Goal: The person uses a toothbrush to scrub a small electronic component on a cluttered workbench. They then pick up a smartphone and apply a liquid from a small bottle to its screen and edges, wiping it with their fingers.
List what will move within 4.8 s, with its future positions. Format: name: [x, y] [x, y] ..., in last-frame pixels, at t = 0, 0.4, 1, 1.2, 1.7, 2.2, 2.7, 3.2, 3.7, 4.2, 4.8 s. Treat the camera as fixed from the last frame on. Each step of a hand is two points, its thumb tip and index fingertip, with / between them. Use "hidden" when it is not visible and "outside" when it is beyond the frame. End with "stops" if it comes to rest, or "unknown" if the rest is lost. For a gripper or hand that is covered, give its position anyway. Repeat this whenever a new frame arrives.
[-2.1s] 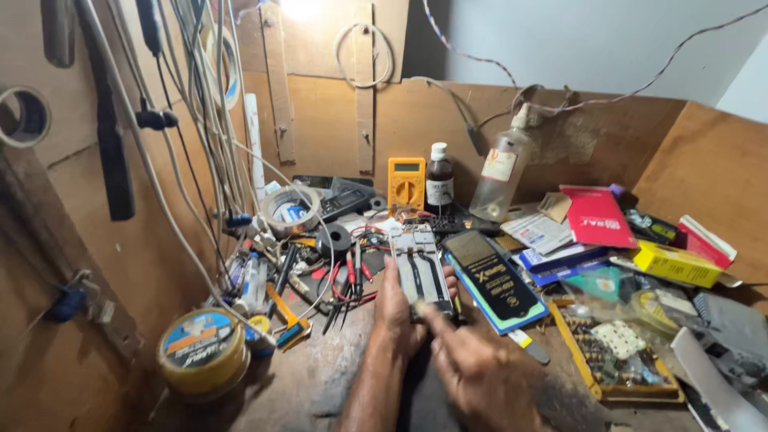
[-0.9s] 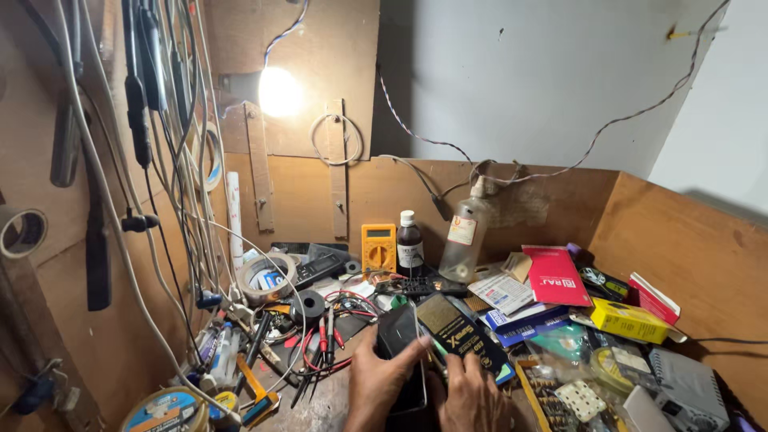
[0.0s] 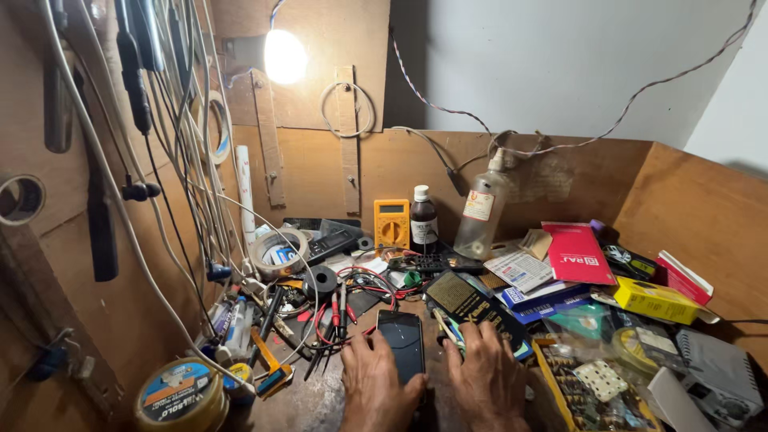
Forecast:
smartphone: [403, 346] [404, 355] [404, 355] [404, 355] [404, 355] [404, 355] [404, 355] [404, 355] [404, 355] [404, 355] [416, 364]
small brown bottle with white label: [424, 223] [424, 223] [430, 225] [434, 230] [445, 196] [467, 326] [475, 329] [473, 331] [468, 328] [464, 321] [470, 321]
white bottle cap: [421, 192] [421, 192] hidden hidden hidden [469, 282] [473, 282] [473, 292] [467, 283] [402, 243] [389, 276]
left hand: [423, 380]/[376, 329] [417, 307]/[387, 274] [439, 202]/[429, 187] [445, 203]/[434, 199] [445, 187]/[455, 167] [483, 297]/[493, 279] [500, 298]/[485, 275] [486, 325]/[492, 274] [487, 307]/[472, 277] [415, 253]/[414, 237] [425, 324]/[373, 303]
right hand: [447, 342]/[462, 336] [442, 335]/[465, 312] [458, 322]/[471, 310] [462, 320]/[473, 313] [458, 317]/[490, 297] [443, 351]/[466, 313] [446, 347]/[477, 314] [444, 346]/[469, 311] [442, 344]/[469, 316] stops

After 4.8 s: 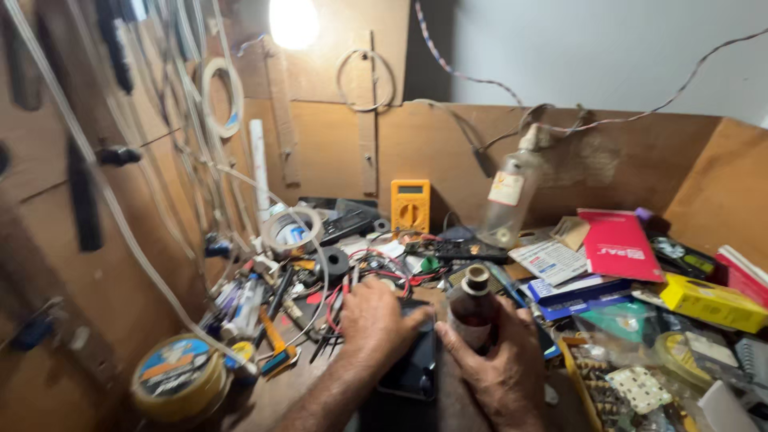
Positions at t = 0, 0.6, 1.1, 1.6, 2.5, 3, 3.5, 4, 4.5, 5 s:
smartphone: [415, 354] [413, 353] [415, 319] [405, 302] stops
small brown bottle with white label: [474, 312] [478, 317] [497, 316] [481, 265] [467, 305] stops
white bottle cap: [393, 262] [384, 294] stops
left hand: [427, 312]/[373, 288] [429, 336]/[382, 306] [387, 295]/[396, 292] [387, 300]/[391, 288] [381, 301]/[381, 282] [381, 301]/[380, 280] [383, 303]/[382, 281] stops
right hand: [440, 330]/[471, 305] [443, 331]/[475, 310] [457, 327]/[502, 301] [511, 301]/[490, 238] [503, 313]/[458, 271] [492, 312]/[454, 271] [493, 315]/[454, 274] [491, 314]/[454, 273] stops

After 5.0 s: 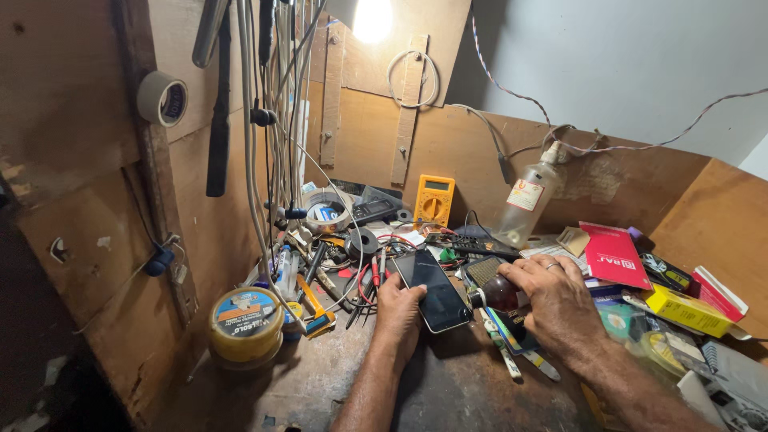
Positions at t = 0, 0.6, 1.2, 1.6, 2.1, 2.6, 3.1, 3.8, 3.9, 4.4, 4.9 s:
smartphone: [433, 289] [427, 292] [423, 297] [422, 300] [420, 287] [405, 281] [397, 286] [398, 290] [396, 292] [430, 272] [436, 280]
small brown bottle with white label: [505, 293] [527, 290] [524, 308] stops
left hand: [425, 287]/[424, 271] [420, 286]/[419, 276] [411, 285]/[410, 282] [411, 279]/[414, 279] [411, 267]/[417, 275] [397, 264]/[401, 272] [398, 262]/[395, 274] [408, 270]/[398, 275] [409, 271]/[398, 275] [423, 258]/[427, 244] [421, 272]/[424, 264]
right hand: [526, 302]/[504, 266] [500, 309]/[529, 268] [496, 317]/[529, 302] [500, 319]/[533, 303] [500, 320]/[534, 305] [495, 323]/[533, 305] [497, 322]/[536, 304] [495, 325]/[535, 304] [495, 324]/[536, 304] stops

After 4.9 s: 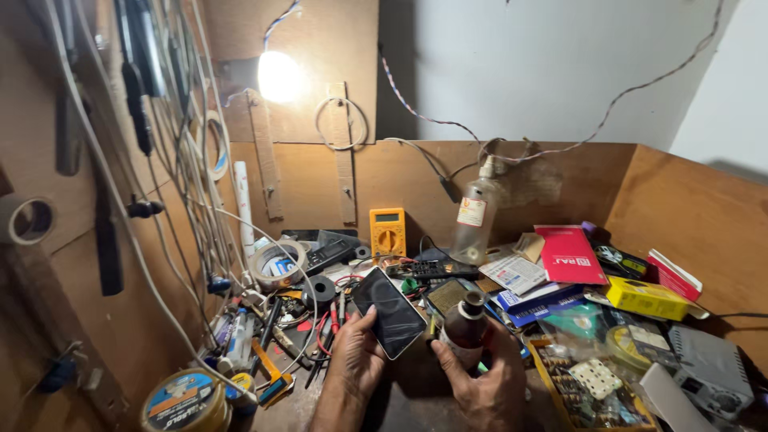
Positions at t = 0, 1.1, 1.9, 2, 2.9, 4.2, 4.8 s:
smartphone: [389, 312] [407, 329] [411, 333] [413, 335] [404, 323] stops
small brown bottle with white label: [464, 332] [453, 267] [452, 271] [454, 270] [464, 267] [443, 262] [408, 273]
left hand: [371, 308]/[375, 298] [396, 310]/[411, 300] [401, 315]/[417, 307] [401, 315]/[416, 307] [394, 312]/[423, 304] [351, 298]/[406, 289] [351, 295]/[406, 284]
right hand: [438, 346]/[475, 319] [481, 276]/[451, 245] [478, 273]/[448, 249] [475, 272]/[450, 249] [472, 289]/[464, 246] [468, 276]/[444, 239] [431, 278]/[407, 248]

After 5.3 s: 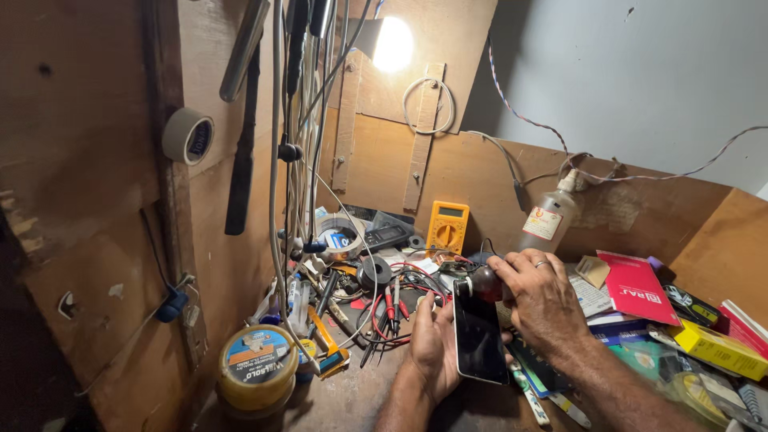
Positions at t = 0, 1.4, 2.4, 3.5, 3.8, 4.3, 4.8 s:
smartphone: [479, 336] [469, 315] [461, 310] [450, 308] [455, 309] stops
small brown bottle with white label: [491, 284] [536, 321] [543, 339] stops
left hand: [425, 287]/[488, 292] [436, 291]/[484, 288] [429, 284]/[473, 279] [416, 285]/[459, 279] [419, 282]/[465, 278] [426, 284]/[472, 281] [421, 285]/[463, 284]
right hand: [518, 295]/[494, 258] [514, 333]/[544, 291] [513, 348]/[558, 313] [514, 349]/[559, 315] [514, 349]/[558, 315] [514, 351]/[553, 313] [511, 351]/[548, 314]

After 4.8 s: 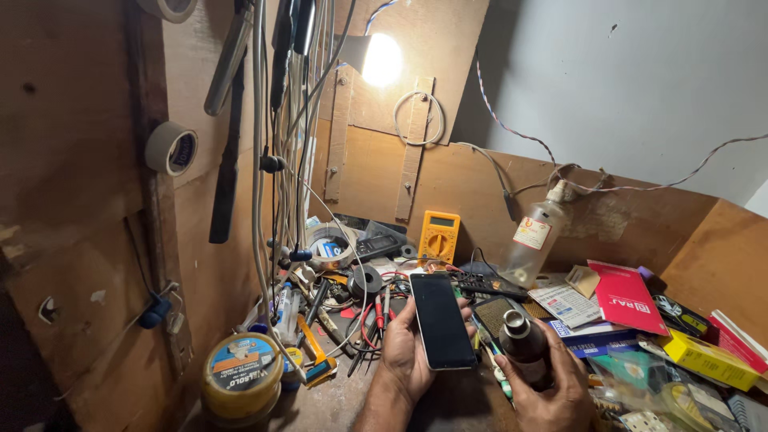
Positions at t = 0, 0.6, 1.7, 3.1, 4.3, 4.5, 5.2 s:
smartphone: [443, 322] [430, 306] stops
small brown bottle with white label: [524, 349] [497, 337] [486, 336] [486, 335] [495, 337] [506, 336] [507, 339]
left hand: [409, 294]/[450, 292] [397, 286]/[428, 288] [397, 287]/[426, 290] [396, 287]/[421, 283] stops
right hand: [496, 358]/[532, 321] [500, 363]/[504, 308] [508, 356]/[490, 304] [526, 362]/[494, 304] [535, 368]/[505, 309] [539, 361]/[512, 306] [543, 365]/[514, 309]

